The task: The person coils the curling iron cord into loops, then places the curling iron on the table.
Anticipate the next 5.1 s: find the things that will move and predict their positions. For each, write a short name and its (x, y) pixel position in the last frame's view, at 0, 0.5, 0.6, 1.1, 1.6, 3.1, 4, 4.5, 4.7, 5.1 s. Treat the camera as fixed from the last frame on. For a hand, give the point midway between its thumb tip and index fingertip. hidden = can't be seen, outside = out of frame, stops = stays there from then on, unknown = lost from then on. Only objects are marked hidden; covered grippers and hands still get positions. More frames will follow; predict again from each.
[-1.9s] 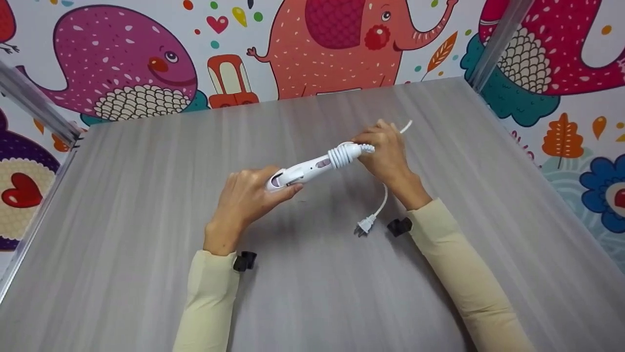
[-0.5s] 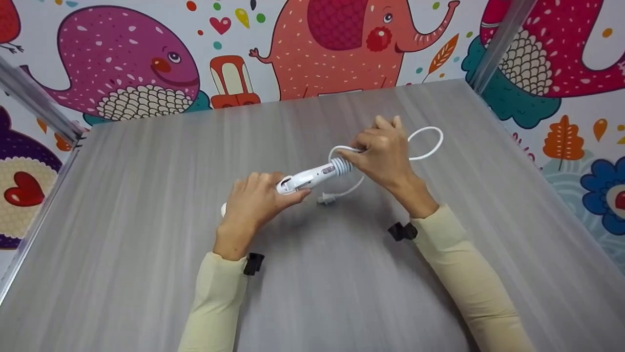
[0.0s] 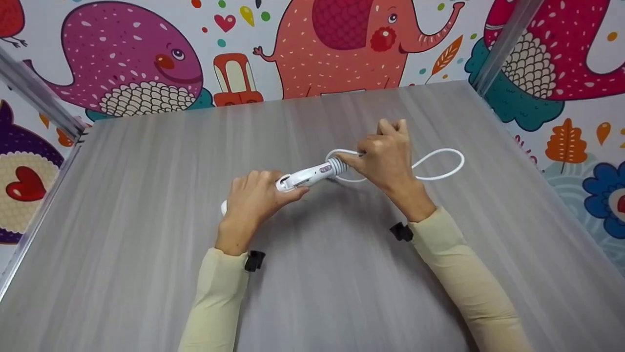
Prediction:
white curling iron with cord: (304, 177) (306, 180) (306, 180) (299, 177) (287, 169) (278, 150) (285, 156) (300, 165) (302, 167) (312, 177)
left hand: (295, 192) (297, 196) (297, 197) (290, 194) (279, 186) (273, 168) (279, 172) (287, 179) (290, 182) (301, 190)
right hand: (346, 156) (346, 161) (344, 162) (332, 169) (331, 181) (340, 180) (349, 180) (348, 172) (347, 165) (349, 151)

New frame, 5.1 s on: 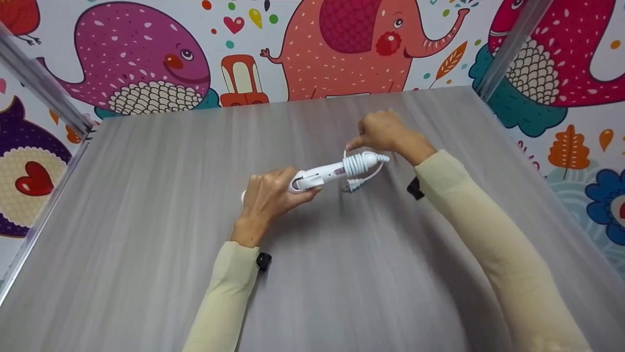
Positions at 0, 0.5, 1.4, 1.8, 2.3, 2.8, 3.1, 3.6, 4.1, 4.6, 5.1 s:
white curling iron with cord: (316, 177) (319, 179) (317, 178) (311, 172) (304, 170) (298, 166) (300, 167) (299, 167) (302, 165) (304, 163) (308, 164)
left hand: (305, 190) (309, 192) (305, 193) (291, 189) (284, 189) (279, 185) (281, 185) (282, 183) (286, 178) (291, 173) (290, 175)
right hand: (353, 152) (345, 132) (353, 139) (356, 144) (345, 166) (342, 190) (341, 193) (349, 195) (356, 195) (357, 192) (361, 189)

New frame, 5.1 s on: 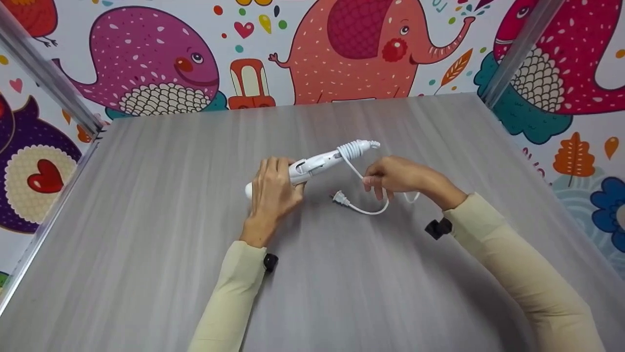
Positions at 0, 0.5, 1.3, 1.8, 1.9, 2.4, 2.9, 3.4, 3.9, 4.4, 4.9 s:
white curling iron with cord: (313, 166) (312, 164) (323, 171) (327, 179) (327, 179) (329, 183) (330, 186) (321, 179) (315, 173) (311, 169) (308, 166)
left hand: (296, 177) (296, 174) (305, 180) (311, 186) (311, 187) (312, 190) (311, 193) (305, 189) (298, 184) (295, 181) (294, 177)
right hand: (366, 192) (354, 191) (357, 172) (368, 169) (367, 167) (364, 156) (357, 152) (359, 161) (360, 180) (355, 181) (349, 180)

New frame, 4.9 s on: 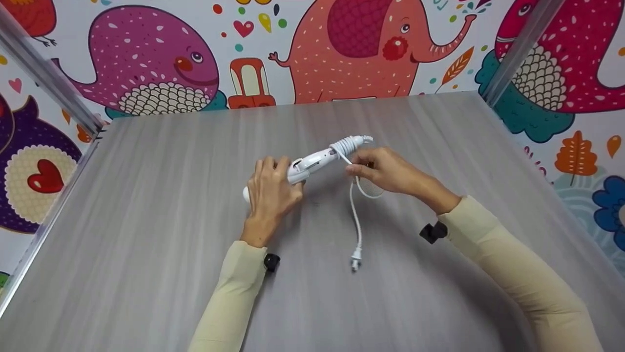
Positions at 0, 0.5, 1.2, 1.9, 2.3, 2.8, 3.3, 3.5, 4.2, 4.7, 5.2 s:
white curling iron with cord: (309, 165) (309, 163) (311, 159) (325, 173) (328, 179) (332, 188) (332, 190) (329, 185) (332, 190) (326, 187) (322, 187)
left hand: (294, 177) (295, 174) (300, 171) (310, 183) (312, 188) (317, 196) (316, 198) (315, 197) (313, 199) (309, 196) (303, 196)
right hand: (349, 179) (350, 182) (344, 187) (346, 180) (353, 170) (355, 174) (350, 167) (352, 159) (370, 165) (378, 176) (384, 173)

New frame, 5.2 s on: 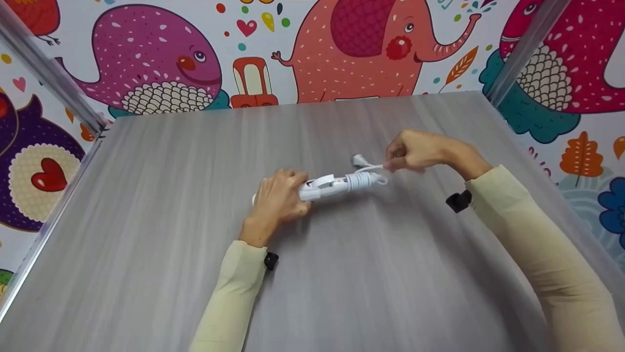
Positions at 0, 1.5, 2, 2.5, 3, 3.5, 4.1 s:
white curling iron with cord: (324, 187) (334, 196) stops
left hand: (306, 196) (315, 204) stops
right hand: (387, 174) (351, 153) (357, 148) (356, 149) (358, 151) (354, 152) (344, 162)

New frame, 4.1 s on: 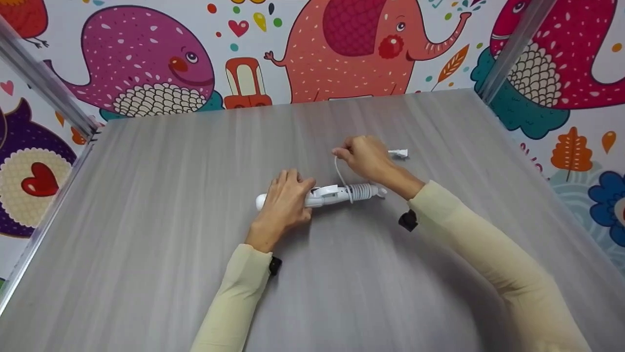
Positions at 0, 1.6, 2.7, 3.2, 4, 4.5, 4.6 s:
white curling iron with cord: (326, 196) (330, 193) (325, 183) (316, 182) (313, 171) (324, 180) (326, 183)
left hand: (310, 201) (315, 203) (312, 195) (301, 192) (303, 185) (312, 192) (313, 194)
right hand: (338, 161) (350, 157) (380, 196) (369, 236) (354, 218) (352, 188) (346, 183)

